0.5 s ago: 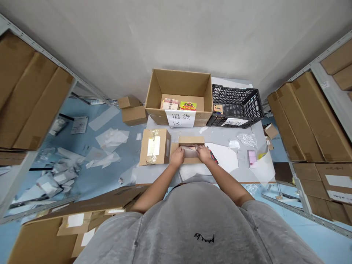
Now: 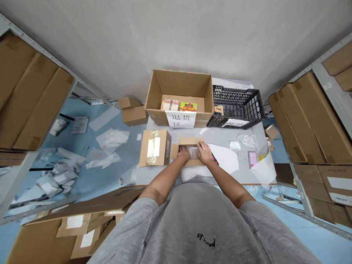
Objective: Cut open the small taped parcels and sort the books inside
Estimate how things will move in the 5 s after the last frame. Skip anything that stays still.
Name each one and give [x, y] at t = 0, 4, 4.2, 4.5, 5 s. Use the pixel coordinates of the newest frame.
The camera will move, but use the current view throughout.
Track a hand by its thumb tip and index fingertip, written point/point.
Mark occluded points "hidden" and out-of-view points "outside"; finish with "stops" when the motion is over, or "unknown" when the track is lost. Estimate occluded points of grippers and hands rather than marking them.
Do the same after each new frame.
small cream and orange book: hidden [190, 133] [189, 132] [192, 133] [197, 129]
left hand: [188, 155]/[186, 148] [183, 137]/[184, 138] [183, 135]/[184, 136] [188, 138]/[187, 134] [198, 135]/[200, 135]
right hand: [199, 151]/[196, 144] [193, 136]/[195, 129] [194, 135]/[195, 127] [198, 135]/[198, 129] [198, 142]/[195, 136]

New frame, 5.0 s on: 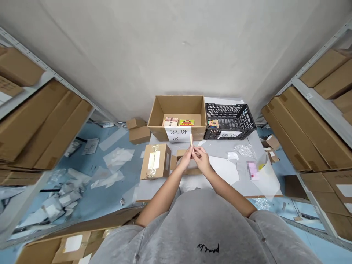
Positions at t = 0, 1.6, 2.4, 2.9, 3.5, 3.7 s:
small cream and orange book: [191, 141] [186, 148] [202, 147] [217, 123] stops
left hand: [192, 146]/[195, 146] [185, 141]/[190, 142] [198, 149]/[197, 143] [215, 127]/[213, 117] [214, 122]/[210, 116] [215, 122]/[213, 115]
right hand: [192, 152]/[190, 147] [189, 150]/[186, 146] [207, 151]/[209, 146] [222, 126]/[222, 120] [217, 123]/[216, 119] [218, 122]/[218, 118]

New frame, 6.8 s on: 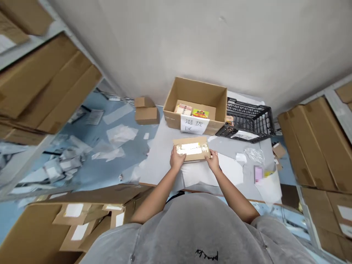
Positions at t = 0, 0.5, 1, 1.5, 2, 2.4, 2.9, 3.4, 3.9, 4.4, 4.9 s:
red and black utility knife: [217, 164] [216, 163] [211, 151] [192, 150] [194, 149] [199, 149] [215, 151] [219, 154] [212, 148] [211, 149] [214, 158]
left hand: [184, 154]/[174, 146] [187, 153]/[179, 144] [183, 150]/[179, 144] [183, 150]/[181, 148] [184, 150]/[182, 148] [184, 149]/[182, 148] [184, 149]/[182, 148] [182, 149]/[180, 147] [197, 147]/[194, 137] [199, 146]/[199, 138] [206, 148]/[207, 141]
right hand: [205, 156]/[206, 149] [216, 167]/[217, 163] [208, 153]/[207, 147] [191, 151]/[189, 149] [193, 150]/[191, 149] [200, 150]/[197, 149] [218, 152]/[214, 151] [214, 153]/[216, 153] [206, 152]/[210, 149] [206, 152]/[210, 149] [212, 153]/[211, 157]

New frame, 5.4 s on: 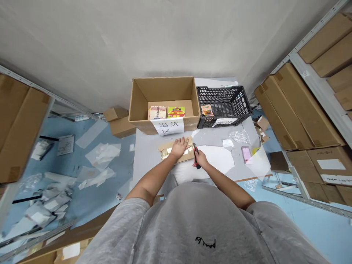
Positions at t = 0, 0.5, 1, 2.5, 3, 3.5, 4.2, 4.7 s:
red and black utility knife: [196, 155] [199, 150] [202, 145] hidden [204, 154] [203, 153] stops
left hand: [189, 146]/[189, 139] [190, 143]/[188, 138] [193, 150]/[188, 138] [193, 149]/[192, 148] stops

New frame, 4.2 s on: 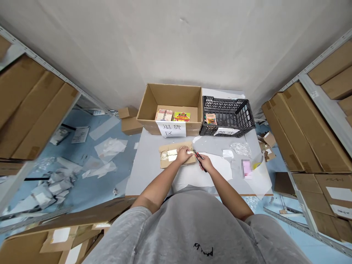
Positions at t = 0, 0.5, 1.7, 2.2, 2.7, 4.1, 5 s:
taped parcel with white label: [177, 155] [177, 154] [178, 154] [178, 155] [180, 155] [182, 162] [177, 163]
red and black utility knife: [200, 160] [199, 158] [203, 166] [182, 153] [179, 152] [198, 153] [202, 159]
left hand: [193, 154]/[191, 152] [193, 154]/[190, 153] [192, 153]/[190, 151] [167, 158]/[160, 156] [167, 160]/[168, 160] [173, 163]/[169, 157] [162, 162]/[158, 161]
right hand: [197, 157]/[196, 155] [197, 157]/[195, 154] [200, 161]/[198, 161] [183, 156]/[182, 152] [178, 156]/[178, 152] [194, 154]/[195, 153] [194, 160]/[199, 160]

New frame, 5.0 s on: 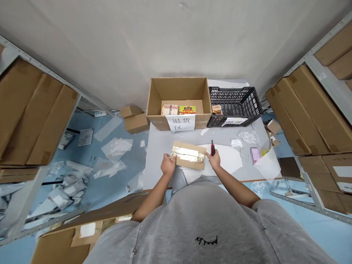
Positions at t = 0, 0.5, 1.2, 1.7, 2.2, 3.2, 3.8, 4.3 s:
red and black utility knife: [212, 150] [211, 144] [206, 154] [206, 156] stops
left hand: [175, 156]/[170, 155] [186, 152]/[181, 141] [193, 149]/[198, 143] [193, 148]/[198, 144] [193, 148]/[197, 145] [200, 153]/[199, 146] stops
right hand: [205, 152]/[210, 151] [208, 144]/[208, 144] [204, 152]/[205, 154] stops

